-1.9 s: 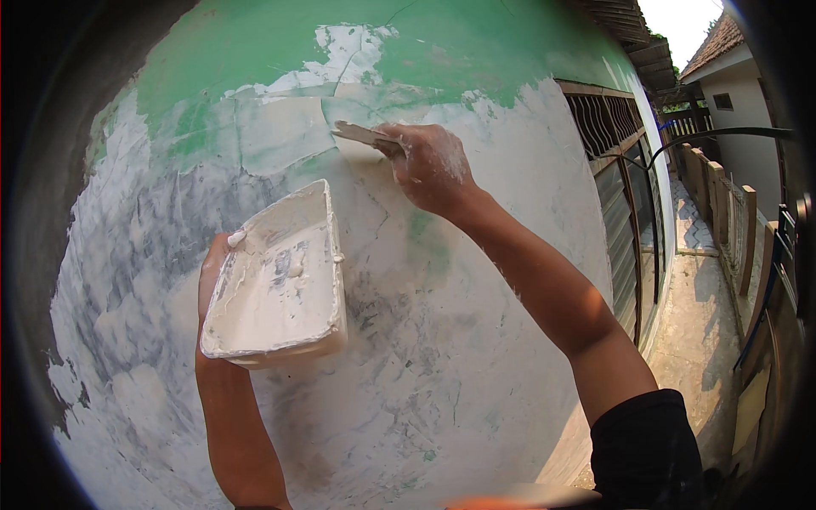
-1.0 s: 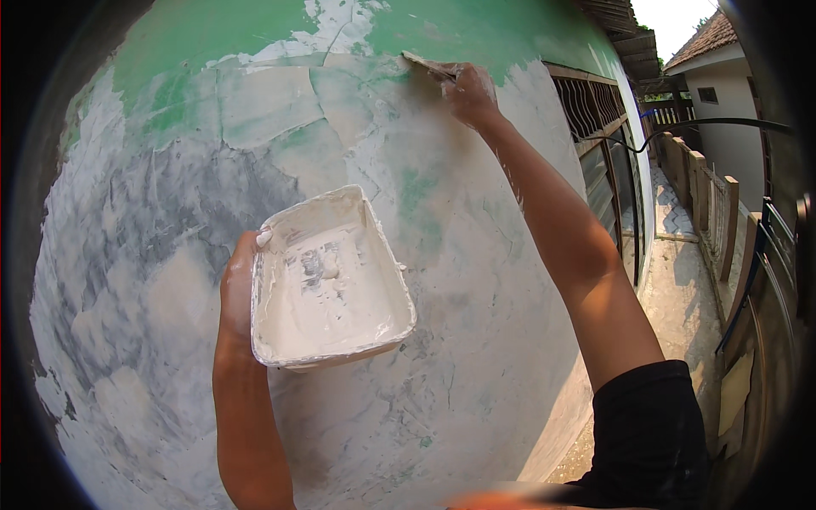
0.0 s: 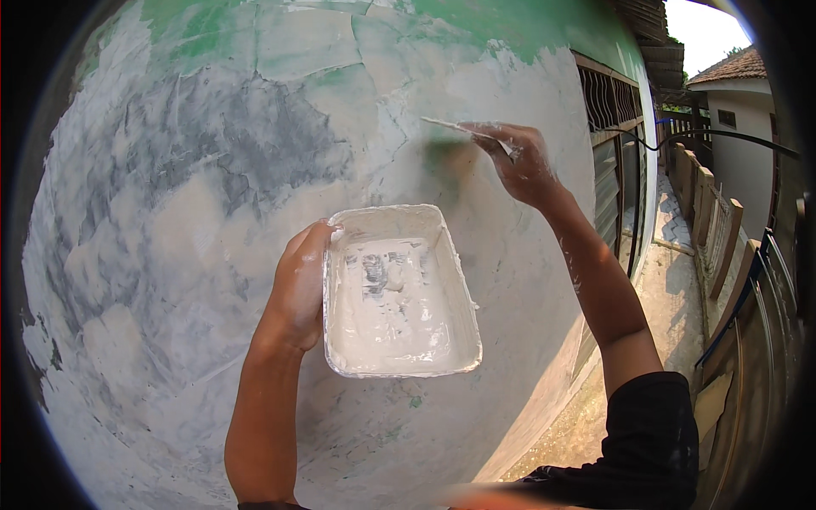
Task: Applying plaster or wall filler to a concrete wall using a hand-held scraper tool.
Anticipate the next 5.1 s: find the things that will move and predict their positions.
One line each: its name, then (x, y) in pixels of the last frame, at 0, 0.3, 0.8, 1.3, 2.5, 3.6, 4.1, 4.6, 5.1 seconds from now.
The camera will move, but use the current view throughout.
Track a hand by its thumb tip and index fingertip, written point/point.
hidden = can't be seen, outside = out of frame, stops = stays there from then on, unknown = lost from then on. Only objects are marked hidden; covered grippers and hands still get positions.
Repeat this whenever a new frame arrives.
white rectangular plastic tub: (398, 292) (406, 318) (494, 373) (506, 370) (508, 355) (514, 357) (520, 363) (521, 373) (529, 375)
plaster-coated flat scraper: (467, 131) (436, 91) (554, 253) (577, 339) (563, 377) (564, 371) (578, 351) (525, 333) (529, 336)
left hand: (329, 226)/(360, 232) (348, 257)/(373, 263) (454, 342)/(461, 337) (475, 353)/(473, 344) (468, 332)/(474, 332) (477, 337)/(481, 334) (493, 336)/(493, 333) (498, 333)/(506, 341) (507, 333)/(516, 343)
right hand: (475, 141)/(466, 128) (454, 111)/(435, 88) (558, 263)/(561, 247) (589, 330)/(586, 318) (558, 386)/(558, 368) (562, 386)/(562, 373) (588, 365)/(586, 348) (552, 336)/(530, 319) (549, 340)/(545, 328)

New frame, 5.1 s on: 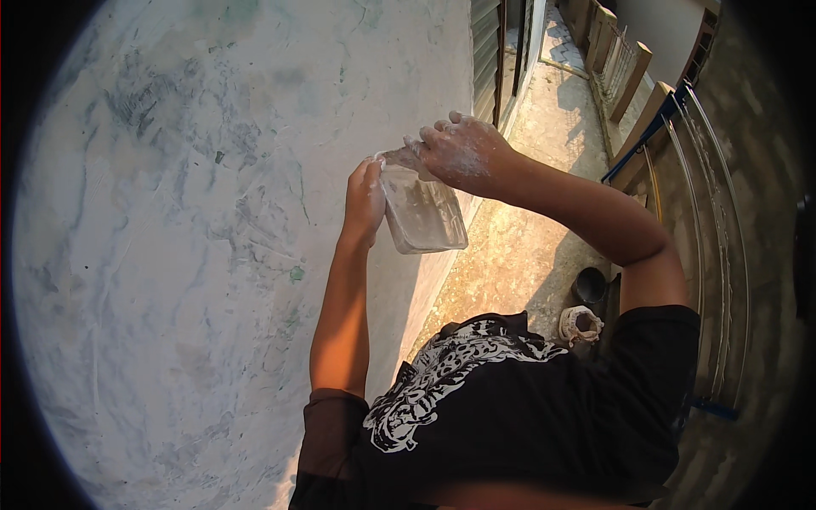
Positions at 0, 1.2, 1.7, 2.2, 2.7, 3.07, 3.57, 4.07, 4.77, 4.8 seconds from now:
white rectangular plastic tub: (422, 205) (391, 192) (380, 191) (317, 170) (317, 177) (314, 181) (318, 169) (315, 171) (222, 205) (220, 212)
plaster-coated flat scraper: (408, 157) (428, 177) (446, 155) (420, 8) (391, 47) (360, 18) outside outside outside outside
left hand: (379, 160)/(395, 169) (359, 180)/(360, 164) (326, 177)/(335, 168) (238, 157)/(259, 147) (233, 162)/(246, 150) (232, 166)/(247, 150) (230, 153)/(250, 138) (230, 152)/(257, 139) (128, 196)/(160, 177) (123, 205)/(155, 183)
right hand: (436, 157)/(426, 144) (449, 174)/(445, 153) (461, 137)/(442, 131) (416, 27)/(425, 11) (401, 65)/(400, 44) (377, 42)/(362, 15) (348, 20)/outside outside outside outside

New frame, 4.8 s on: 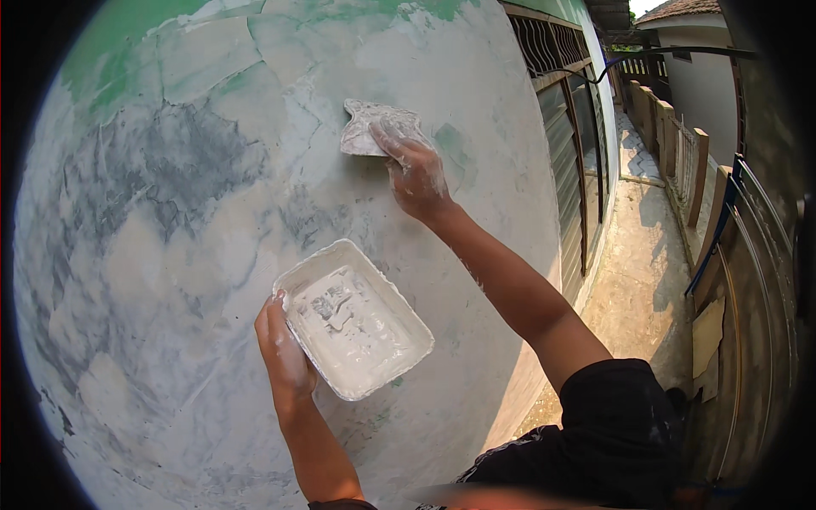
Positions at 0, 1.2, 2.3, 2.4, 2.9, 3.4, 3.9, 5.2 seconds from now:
white rectangular plastic tub: (353, 319) (314, 354) (267, 388) (262, 391) (256, 411) (256, 442) (286, 483) outside
plaster-coated flat scraper: (379, 130) (357, 130) (373, 220) (375, 160) (386, 146) (351, 329) (289, 399) outside
left hand: (281, 291)/(307, 285) (233, 337)/(258, 321) (193, 385)/(215, 364) (188, 391)/(210, 370) (188, 413)/(203, 390) (199, 442)/(213, 415) (242, 508)/(240, 494) outside
right hand: (397, 162)/(382, 128) (373, 164)/(356, 131) (399, 232)/(376, 216) (388, 203)/(368, 175) (401, 178)/(389, 153) (378, 330)/(352, 320) (297, 401)/(292, 400) (262, 504)/(250, 500)

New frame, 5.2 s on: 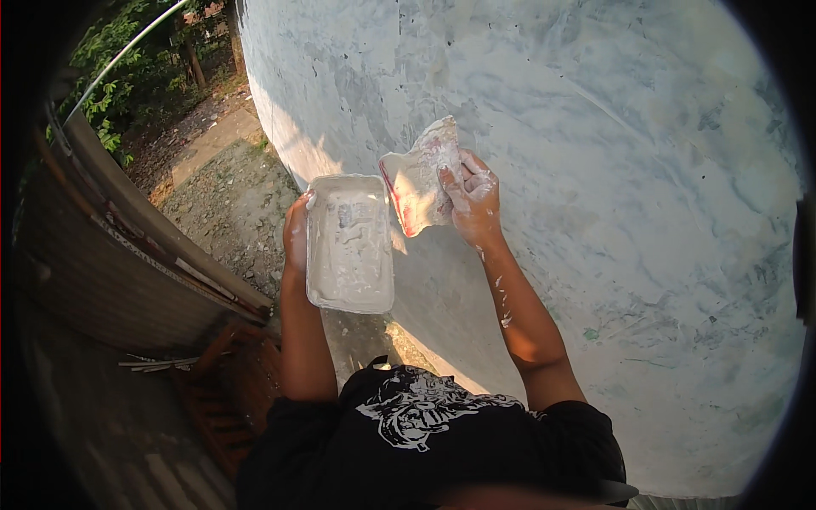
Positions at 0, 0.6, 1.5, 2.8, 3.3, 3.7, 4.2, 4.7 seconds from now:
white rectangular plastic tub: (349, 244) (340, 238) (347, 216) (344, 178) (362, 161) (377, 172) (357, 187) (357, 185)
plaster-coated flat scraper: (422, 177) (371, 185) (379, 223) (437, 163) (483, 46) (488, 80) (470, 15) (472, 71)
left hand: (308, 194)/(334, 189) (304, 195)/(312, 189) (303, 192)/(306, 173) (286, 171)/(299, 166) (308, 156)/(319, 155) (326, 165)/(338, 170) (309, 183)/(320, 188) (308, 179)/(319, 184)
right hand: (438, 168)/(437, 153) (401, 192)/(391, 169) (408, 229)/(404, 214) (442, 148)/(433, 134) (457, 72)/(452, 40) (456, 119)/(451, 104) (441, 60)/(436, 44) (443, 100)/(438, 73)

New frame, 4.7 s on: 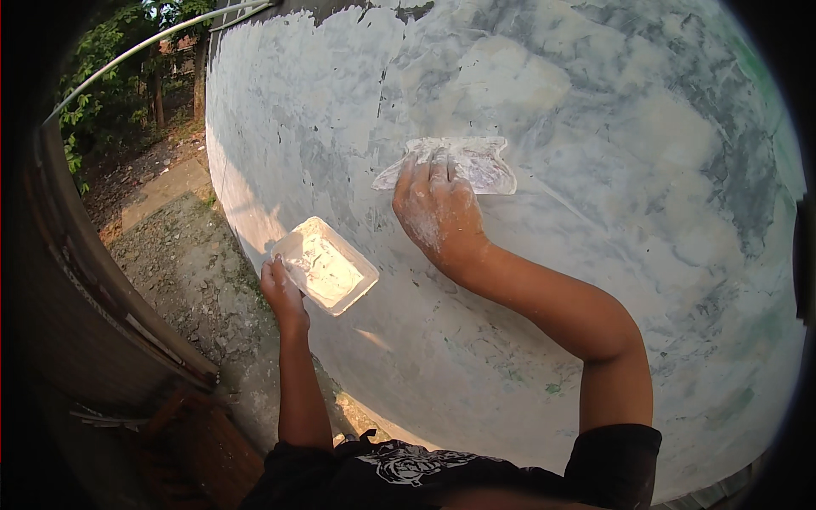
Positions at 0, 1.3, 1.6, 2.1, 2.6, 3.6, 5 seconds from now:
white rectangular plastic tub: (324, 265) (337, 256) (350, 261) (348, 259) (359, 262) (393, 260) (339, 280)
plaster-coated flat scraper: (451, 166) (536, 177) (508, 233) (517, 264) (517, 261) (652, 293) (484, 214)
left hand: (276, 256)/(286, 261) (287, 244)/(298, 242) (303, 245)/(314, 243) (301, 240)/(311, 236) (313, 241)/(325, 239) (351, 229)/(360, 226) (292, 264)/(303, 260)
right hand: (423, 192)/(420, 165) (497, 210)/(497, 177) (480, 246)/(482, 223) (496, 285)/(491, 263) (497, 287)/(488, 260) (625, 316)/(641, 276) (453, 265)/(446, 240)

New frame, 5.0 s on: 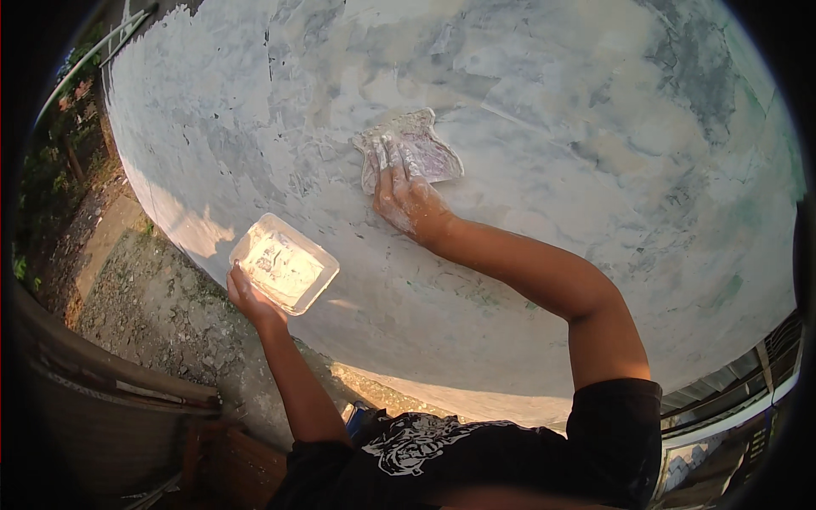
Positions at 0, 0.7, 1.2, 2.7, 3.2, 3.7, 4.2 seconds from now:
white rectangular plastic tub: (284, 264) (276, 280) (277, 286) (269, 278) (279, 294) (266, 281) (267, 286)
plaster-coated flat scraper: (408, 150) (397, 224) (334, 226) (337, 268) (289, 249) (298, 276) (301, 303)
left hand: (234, 267)/(244, 258) (229, 281)/(238, 279) (226, 282)/(234, 281) (214, 276)/(223, 267) (238, 265)/(232, 256) (227, 267)/(226, 255) (230, 276)/(222, 260)
right hand: (391, 212)/(376, 189) (382, 263)/(374, 252) (321, 207)/(333, 189) (355, 283)/(344, 263) (326, 250)/(289, 234) (324, 278)/(294, 260) (321, 306)/(293, 284)

